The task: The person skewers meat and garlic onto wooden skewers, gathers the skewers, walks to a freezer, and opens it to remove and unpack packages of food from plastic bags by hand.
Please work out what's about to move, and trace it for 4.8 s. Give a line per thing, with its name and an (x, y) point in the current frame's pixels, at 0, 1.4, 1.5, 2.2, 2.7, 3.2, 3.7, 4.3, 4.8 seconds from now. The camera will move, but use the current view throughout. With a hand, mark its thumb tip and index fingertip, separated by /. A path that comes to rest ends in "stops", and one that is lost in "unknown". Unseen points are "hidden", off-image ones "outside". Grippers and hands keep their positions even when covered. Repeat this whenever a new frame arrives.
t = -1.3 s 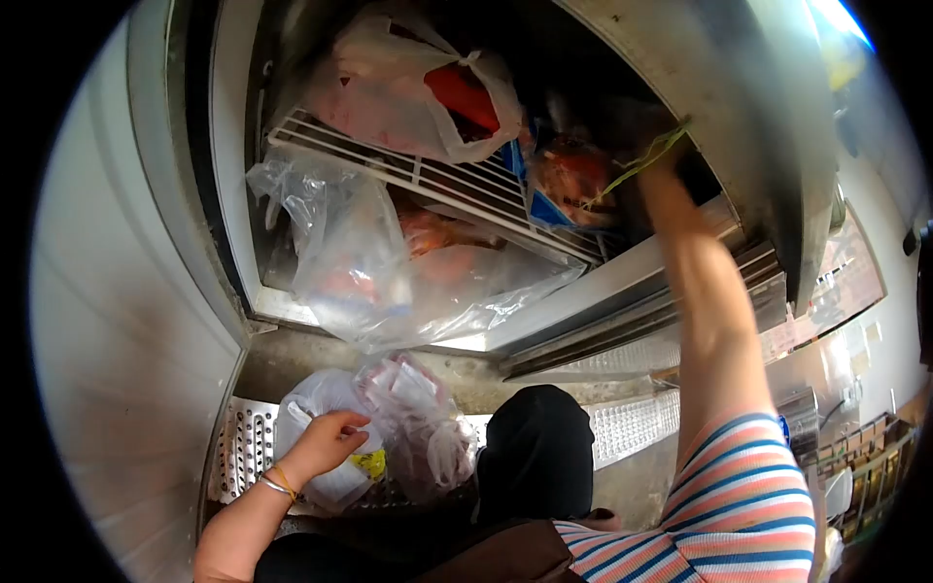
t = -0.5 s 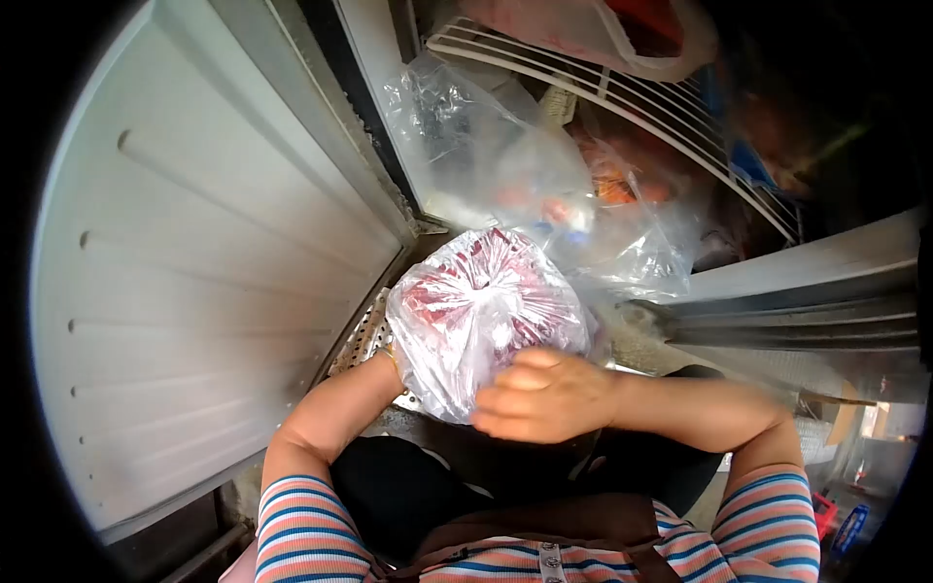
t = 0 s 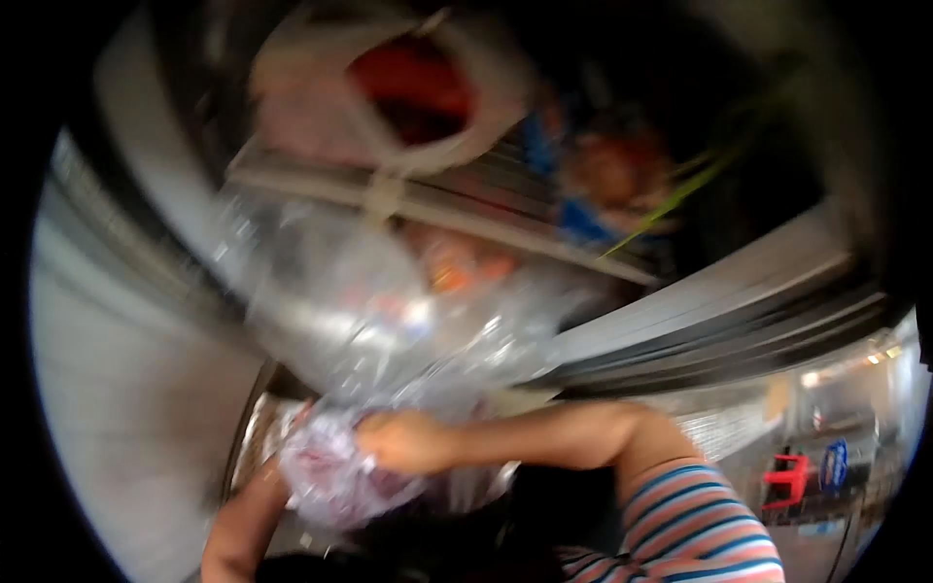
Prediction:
clear plastic bag of meat packs: (343, 469) (360, 495) (363, 499) (383, 492) (324, 556) (281, 561) (285, 557) (281, 568) (281, 569)
red meat pack with white label: hidden hidden hidden hidden (332, 560) (283, 555) (299, 538) (268, 490) (285, 523)
left hand: (320, 406)/(349, 412) (338, 468)/(336, 462) (341, 476)/(340, 465) (355, 479)/(344, 456) (256, 563)/(282, 577) outside/(229, 578) outside/(235, 577) (250, 577)/(230, 560) outside/(257, 576)
right hand: (382, 458)/(375, 449) (346, 462)/(346, 451) (343, 468)/(342, 461) (388, 491)/(359, 461) (342, 523)/(356, 526) (347, 532)/(331, 527) (328, 533)/(281, 519) (273, 481)/(278, 477) (308, 526)/(291, 508)

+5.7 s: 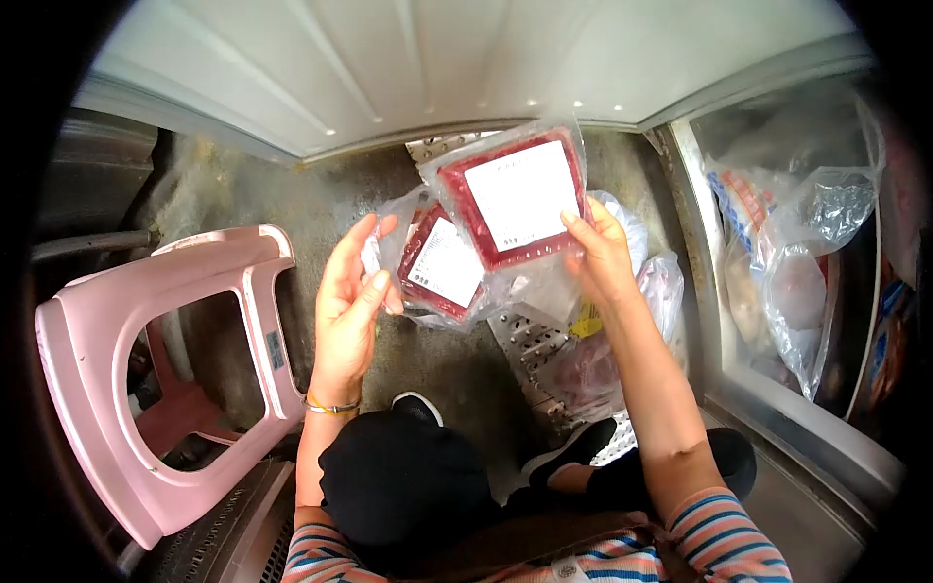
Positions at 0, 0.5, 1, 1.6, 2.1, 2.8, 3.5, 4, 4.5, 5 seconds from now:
clear plastic bag of meat packs: (442, 265) (446, 309) (437, 260) (439, 262) (446, 266) (512, 292) (440, 265) stops
red meat pack with white label: (513, 197) (420, 210) (308, 215) (319, 221) (331, 225) (380, 250) (364, 267) (355, 277) (349, 281) hidden
red meat pack with white label: (442, 265) (451, 310) (440, 263) (444, 263) (446, 267) (577, 279) (577, 184) (280, 253) stops
orange food pack with white label: hidden hidden hidden hidden hidden hidden (450, 297) (443, 260) (430, 249) (434, 287)
left hand: (386, 274)/(369, 217) (390, 237)/(385, 205) (272, 247)/(303, 211) (281, 250)/(313, 216) (290, 254)/(324, 224) (355, 276)/(369, 250) (433, 289)/(457, 190) (260, 286)/(276, 255) (261, 286)/(277, 256) (274, 274)/(292, 242)
right hand: (566, 215)/(558, 199) (513, 221)/(485, 209) (462, 301)/(476, 227) (473, 276)/(484, 203) (475, 271)/(483, 246) (599, 257)/(581, 216) (636, 196)/(652, 130) (469, 271)/(482, 232) (450, 251)/(480, 225) (491, 149)/(480, 96)

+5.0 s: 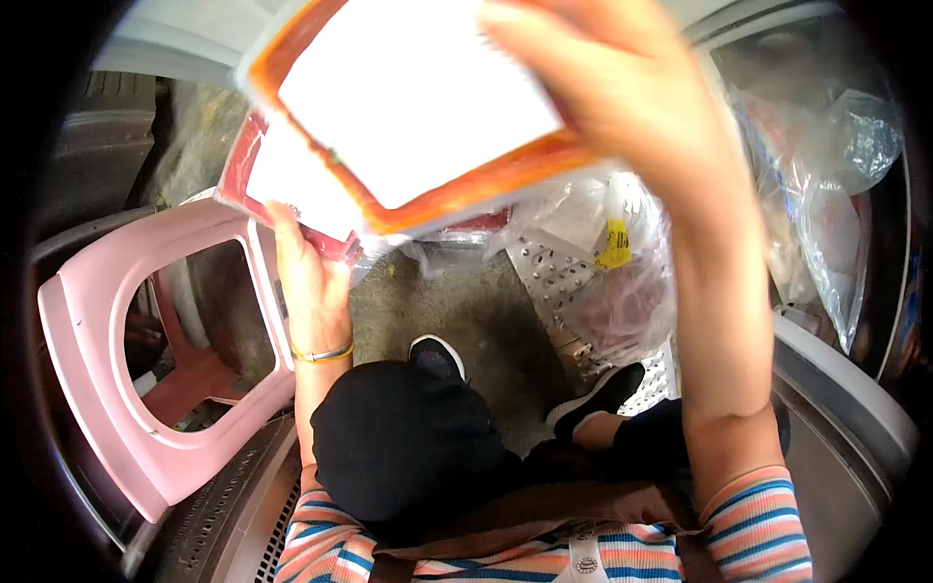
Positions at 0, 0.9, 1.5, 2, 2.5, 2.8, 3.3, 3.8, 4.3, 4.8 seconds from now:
orange food pack with white label: (423, 102) (235, 189) (255, 181) (291, 167) hidden hidden hidden hidden hidden hidden
red meat pack with white label: (469, 223) (459, 186) (462, 188) (563, 97) (301, 158) (276, 178) (275, 180) (265, 228) hidden hidden
red meat pack with white label: hidden hidden hidden (483, 207) (483, 207) (455, 181) (451, 190) (434, 157) (293, 184) (252, 206)
red meat pack with white label: hidden hidden hidden hidden hidden hidden hidden (494, 208) (494, 208) (455, 177)
left hand: (270, 201)/(291, 172) (220, 232)/(241, 194) (230, 226)/(248, 194) (255, 217)/(269, 187) (258, 210)/(275, 171) (238, 230)/(253, 191) (239, 235)/(254, 201) (262, 212)/(275, 178) (248, 225)/(266, 183) (228, 248)/(249, 209)
right hand: outside (473, 203)/(466, 131) (480, 194)/(471, 160) (632, 41)/(610, 3) (331, 117)/(370, 55) (477, 181)/(481, 149) (457, 199)/(472, 165) (443, 71)/(412, 26) (419, 89)/(427, 77) (486, 175)/(491, 177)

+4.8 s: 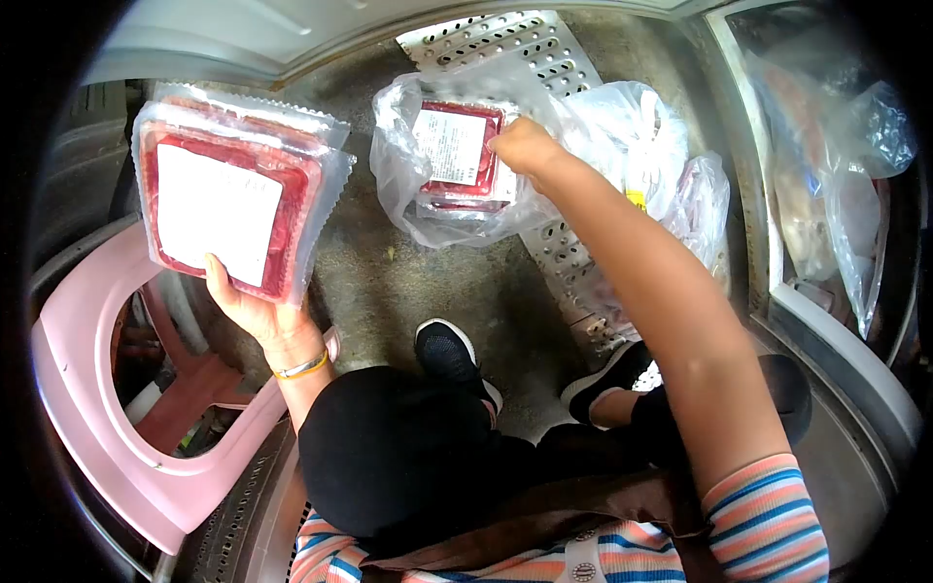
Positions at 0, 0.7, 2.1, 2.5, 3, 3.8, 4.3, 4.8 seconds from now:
clear plastic bag of meat packs: (455, 157) (455, 157) (455, 157) (455, 157) (455, 157) (455, 157) (441, 180) (444, 164)
red meat pack with white label: (226, 207) hidden (219, 214) (195, 233) (194, 196) (686, 164) hidden hidden
red meat pack with white label: (455, 149) (441, 146) (613, 78) (693, 61) (438, 18) (683, 190) (503, 204) (448, 152)
right hand: (489, 144)/(494, 146) (469, 141)/(484, 143) (699, 117)/(679, 88) (749, 107)/(726, 76) unknown

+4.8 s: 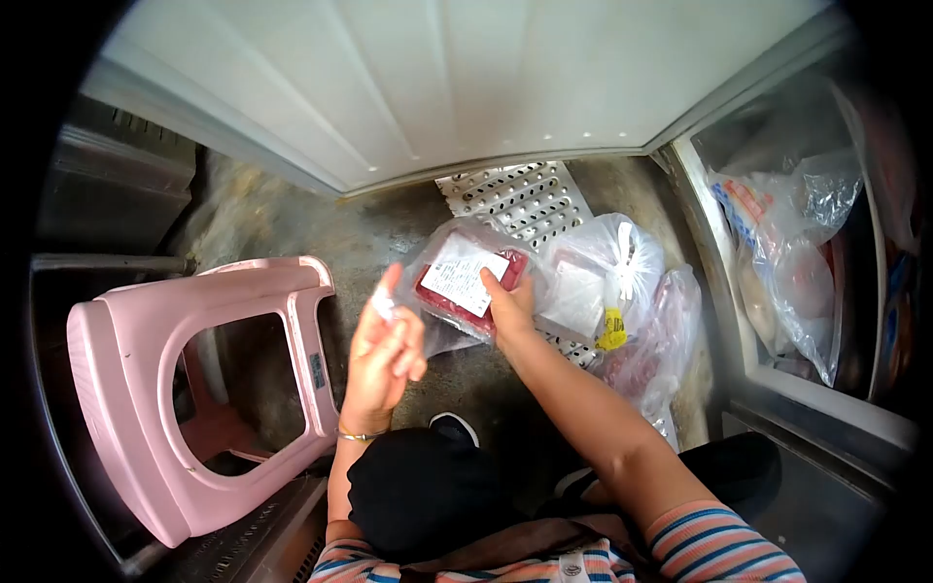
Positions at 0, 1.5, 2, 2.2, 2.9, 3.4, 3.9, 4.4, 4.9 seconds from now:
white plastic bag with yellow label: (601, 280) (601, 280) (601, 280) (601, 280) (601, 283) (623, 292) (615, 298) (630, 296) (628, 304)
translucent bag with pinkish contents: (653, 343) (683, 377) (679, 365) (658, 370) (642, 373) stops
red meat pack with white label: (466, 274) (488, 282) (498, 283) stops
left hand: (404, 320)/(395, 271) (517, 276)/(532, 232) (690, 390)/(702, 379) (630, 387)/(645, 370) (617, 280)/(617, 262) (644, 259)/(633, 256) (644, 312)/(639, 285) (602, 265)/(600, 280) (627, 317)/(631, 287)
right hand: (480, 272)/(496, 263) (697, 312)/(693, 303) (697, 344)/(695, 340) (695, 337)/(697, 334) (639, 292)/(644, 276) (650, 295)/(653, 276) (667, 293)/(668, 275) (660, 372)/(654, 349) (652, 343)/(659, 323)

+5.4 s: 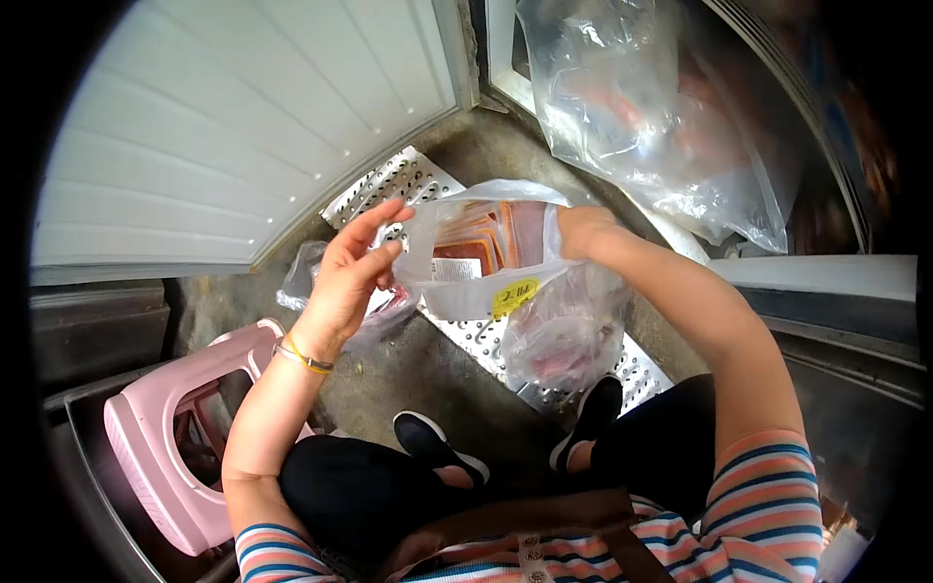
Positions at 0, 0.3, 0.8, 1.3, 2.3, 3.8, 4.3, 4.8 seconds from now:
white plastic bag with yellow label: (485, 252) (447, 232) (432, 194) stops
translucent bag with pinkish contents: (566, 324) (566, 324) (571, 299) (549, 287) (533, 279) (534, 287) (481, 287) (497, 314)
left hand: (399, 246)/(401, 202) (324, 181)/(326, 147) (384, 240)/(392, 200) (513, 315)/(525, 275) (530, 264)/(529, 260) (458, 369)/(450, 339) (322, 311)/(359, 306) (380, 323)/(373, 323)
right hand: (558, 240)/(561, 226) (533, 193)/(544, 195) (586, 305)/(576, 300) (566, 290)/(557, 267) (548, 260)/(550, 246) (593, 222)/(561, 195) (540, 306)/(548, 294) (501, 356)/(511, 358)

